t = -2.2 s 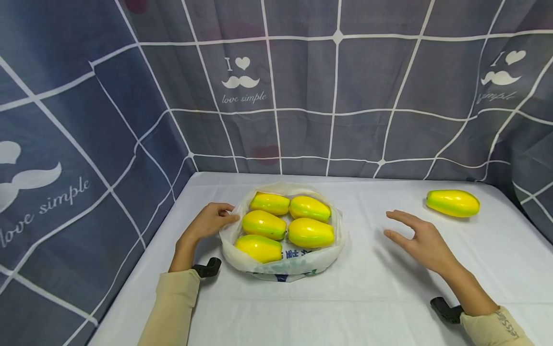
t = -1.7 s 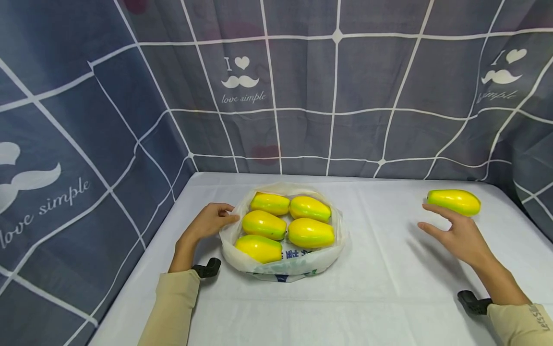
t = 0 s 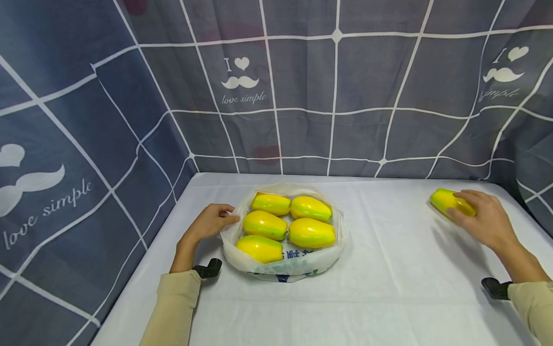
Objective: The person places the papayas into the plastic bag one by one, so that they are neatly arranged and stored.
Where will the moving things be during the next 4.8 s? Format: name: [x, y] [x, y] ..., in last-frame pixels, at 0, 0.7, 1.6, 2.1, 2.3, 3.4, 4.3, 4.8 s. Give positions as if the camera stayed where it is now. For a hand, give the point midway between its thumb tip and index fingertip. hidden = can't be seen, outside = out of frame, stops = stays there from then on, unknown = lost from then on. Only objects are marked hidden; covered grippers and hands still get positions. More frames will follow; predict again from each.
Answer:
yellow-green papaya: [454, 205] [455, 204] [457, 212] [456, 213] [456, 215] [442, 218] [394, 236] [368, 245]
right hand: [455, 203] [462, 198] [463, 203] [462, 205] [461, 205] [444, 211] [394, 233] [367, 242]

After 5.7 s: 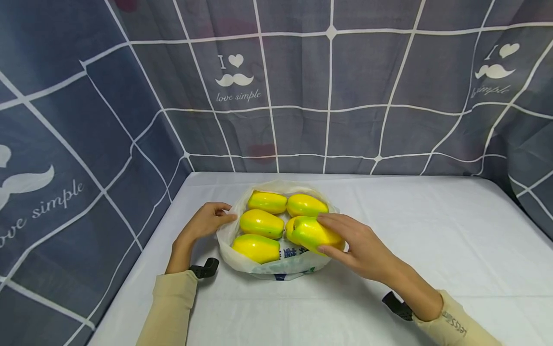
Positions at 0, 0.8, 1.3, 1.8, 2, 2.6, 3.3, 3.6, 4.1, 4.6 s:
yellow-green papaya: [318, 236] [298, 251] [301, 257] stops
right hand: [317, 237] [293, 251] [295, 257] [298, 258] [302, 256] [308, 253] [312, 260] [308, 257] [305, 256] [311, 250]

